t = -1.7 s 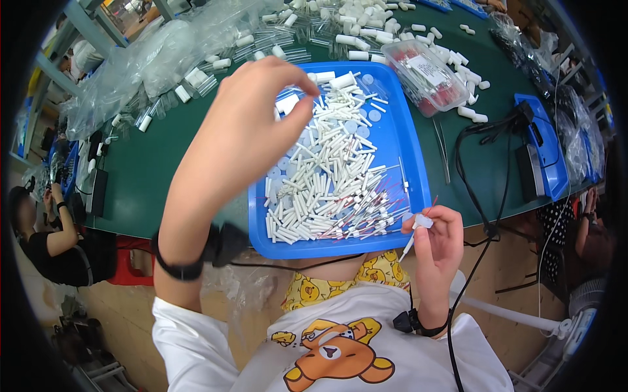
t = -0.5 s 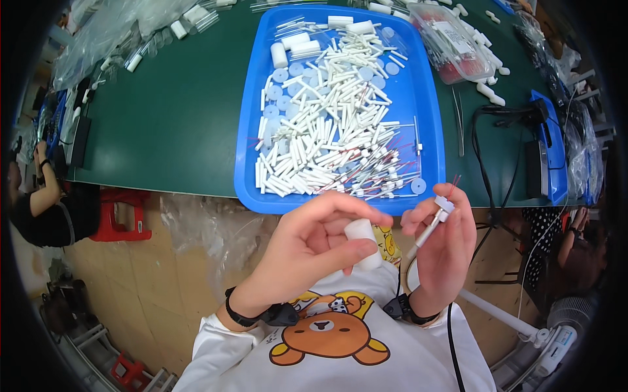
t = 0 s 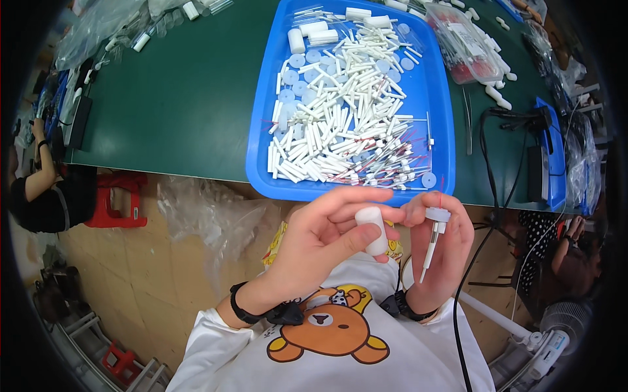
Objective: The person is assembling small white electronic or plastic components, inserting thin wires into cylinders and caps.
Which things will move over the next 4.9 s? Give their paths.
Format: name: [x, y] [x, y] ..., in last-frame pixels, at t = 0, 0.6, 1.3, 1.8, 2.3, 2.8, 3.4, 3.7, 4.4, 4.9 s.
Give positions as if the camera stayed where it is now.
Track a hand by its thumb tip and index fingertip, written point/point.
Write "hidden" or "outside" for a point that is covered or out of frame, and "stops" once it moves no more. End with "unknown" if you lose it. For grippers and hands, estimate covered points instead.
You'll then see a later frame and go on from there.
translucent cap with red-wired rod: [438, 215] [406, 224] [358, 188] [385, 179] [427, 200] [438, 198] [489, 147] [470, 148] [474, 139] [440, 153]
white foam cylinder: [372, 230] [373, 226] [345, 208] [364, 185] [414, 206] [416, 198] [469, 157] [445, 153] [443, 138] [406, 157]
left hand: [374, 228]/[383, 204] [375, 241]/[388, 195] [345, 208]/[362, 164] [361, 196]/[379, 140] [412, 224]/[433, 160] [415, 208]/[425, 126] [297, 32]/[307, 23] [317, 56]/[338, 38] [330, 150]/[388, 104] [379, 179]/[377, 137]
right hand: [458, 219]/[422, 198] [410, 230]/[395, 203] [363, 195]/[361, 165] [389, 191]/[389, 163] [417, 222]/[422, 181] [411, 237]/[409, 178] [480, 154]/[463, 137] [447, 163]/[441, 133] [439, 160]/[444, 127] [396, 162]/[406, 129]

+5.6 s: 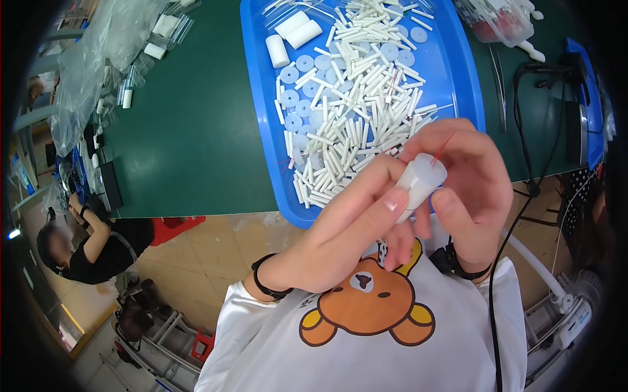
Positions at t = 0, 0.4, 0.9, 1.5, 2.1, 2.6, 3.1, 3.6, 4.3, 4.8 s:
blue plastic tray: [362, 98] [362, 98] [362, 98] [362, 98] [364, 73] [361, 79] stops
translucent cap with red-wired rod: [429, 169] [417, 164] [398, 171] [376, 210] [386, 242] [377, 210] [371, 207] stops
white foam cylinder: [414, 191] [407, 191] [396, 200] [368, 234] [381, 251] [375, 219] stops
clear tube sleeve: [404, 211] [401, 210] [395, 215] [367, 238] [381, 252] [375, 219] stops
left hand: [401, 189]/[420, 191] [392, 176]/[428, 190] [388, 186]/[425, 185] [366, 203]/[400, 210] [390, 256]/[397, 257] [381, 214]/[389, 222] [378, 210]/[380, 224] [382, 208]/[390, 218] [381, 213]/[386, 226] [384, 210]/[392, 206]
right hand: [425, 201]/[419, 151] [429, 183]/[426, 154] [420, 188]/[408, 161] [409, 243]/[418, 211] [384, 206]/[387, 189] [360, 244]/[366, 206] [347, 239]/[361, 203] [357, 234]/[364, 210] [355, 221]/[361, 209] [355, 228]/[355, 205]

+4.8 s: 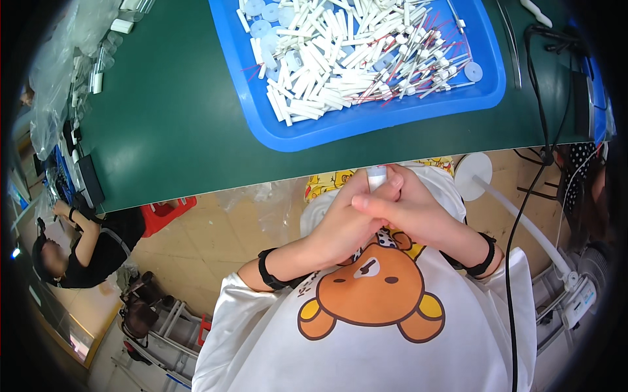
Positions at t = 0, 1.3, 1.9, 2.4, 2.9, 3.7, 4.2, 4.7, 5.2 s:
translucent cap with red-wired rod: [377, 171] [386, 174] [379, 173] [373, 211] [404, 228] [397, 186] [319, 164] [311, 165] [289, 174]
white foam cylinder: [377, 182] hidden hidden [374, 243] [388, 264] [386, 229] [370, 185] [366, 171] [341, 181]
clear tube sleeve: [377, 182] hidden hidden [374, 243] [388, 264] [386, 229] [370, 185] [366, 171] [341, 181]
left hand: [389, 177]/[398, 172] [402, 189]/[404, 187] [393, 183]/[404, 181] [366, 236]/[425, 226] [365, 255]/[393, 275] [373, 213]/[406, 224] [335, 220]/[363, 141] [341, 205]/[345, 140] [328, 196]/[326, 153]
right hand: [358, 200]/[353, 173] [373, 189]/[387, 169] [365, 183]/[364, 160] [388, 286]/[401, 168] [378, 273]/[424, 210] [372, 249]/[416, 180] [394, 234]/[429, 157] [409, 180]/[422, 160] [381, 192]/[386, 175]

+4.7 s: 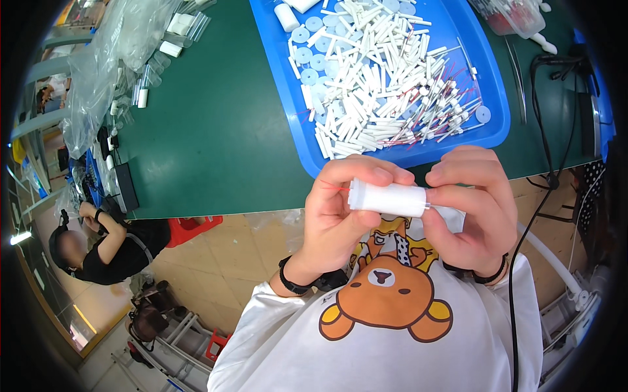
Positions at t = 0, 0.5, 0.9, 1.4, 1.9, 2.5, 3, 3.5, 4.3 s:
translucent cap with red-wired rod: [356, 195] [339, 200] [223, 174] [232, 126] stops
white foam cylinder: [392, 200] [373, 207] [247, 181] [244, 137] stops
clear tube sleeve: [392, 200] [373, 207] [247, 181] [244, 137] stops
thin metal rod with red wires: hidden hidden hidden [426, 114] hidden hidden hidden [467, 111] [469, 179]
round translucent cap: hidden outside outside outside outside outside outside [378, 137] [366, 155]
left hand: [374, 224]/[378, 177] [363, 218]/[363, 185] [236, 162]/[234, 160] [206, 172]/[204, 155] [274, 159]/[267, 144] [292, 156]/[285, 147] [293, 155]/[285, 144] [364, 161]/[353, 90] [357, 181]/[346, 104]
right hand: [424, 207]/[432, 193] [403, 216]/[406, 203] [387, 193]/[385, 168] [455, 127]/[443, 110] [502, 68]/[506, 60] outside outside [482, 102]/[460, 107] [436, 193]/[482, 171]

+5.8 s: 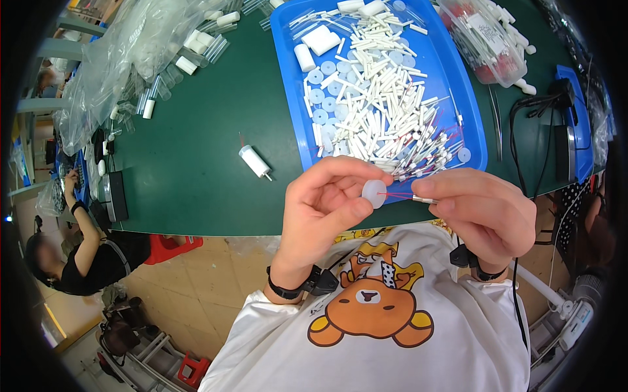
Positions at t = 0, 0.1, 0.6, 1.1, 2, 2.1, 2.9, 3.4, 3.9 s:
thin metal rod with red wires: [424, 199] [426, 196] [416, 208] [405, 208] [395, 208] [391, 210] [370, 193] [357, 195] [337, 195]
round translucent cap: [374, 194] [375, 198] [369, 197] [387, 208] [384, 214] [380, 216] [345, 201] [332, 206] [313, 199]
left hand: [367, 210]/[372, 173] [368, 216]/[372, 178] [367, 223]/[360, 176] [385, 234]/[384, 189] [391, 235]/[375, 211] [385, 233]/[372, 209] [350, 216]/[333, 190] [336, 221]/[319, 193] [308, 203]/[307, 185]
right hand: [439, 218]/[439, 198] [441, 209]/[444, 193] [436, 233]/[440, 215] [430, 232]/[421, 200] [402, 211]/[397, 207] [397, 217]/[393, 211] outside unknown

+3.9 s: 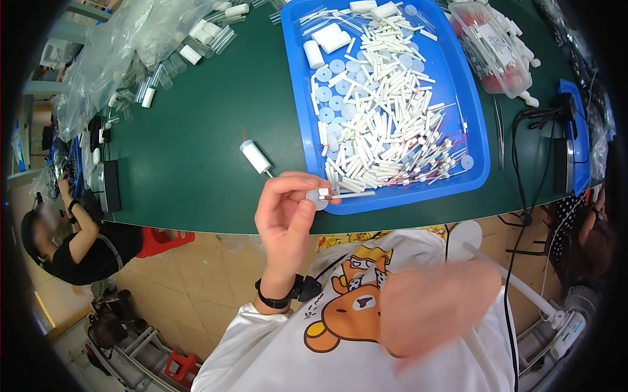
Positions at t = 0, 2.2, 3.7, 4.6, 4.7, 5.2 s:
thin metal rod with red wires: [342, 196] [383, 199] hidden [461, 219] [463, 219] [468, 217]
round translucent cap: [317, 199] [359, 206] [390, 218] [464, 202] [468, 199] [476, 191]
white foam cylinder: [327, 34] [327, 34] [327, 34] [330, 28] [336, 29] [444, 193]
left hand: [312, 203]/[312, 184] [357, 224]/[359, 198] [390, 232]/[384, 196] [344, 70]/[344, 54] [340, 63]/[339, 51] [425, 214]/[416, 146]
right hand: [400, 343]/[389, 334] [391, 204]/[393, 193] [401, 224]/[391, 191] [464, 214]/[461, 191] [469, 211]/[464, 187] [486, 203]/[467, 175]

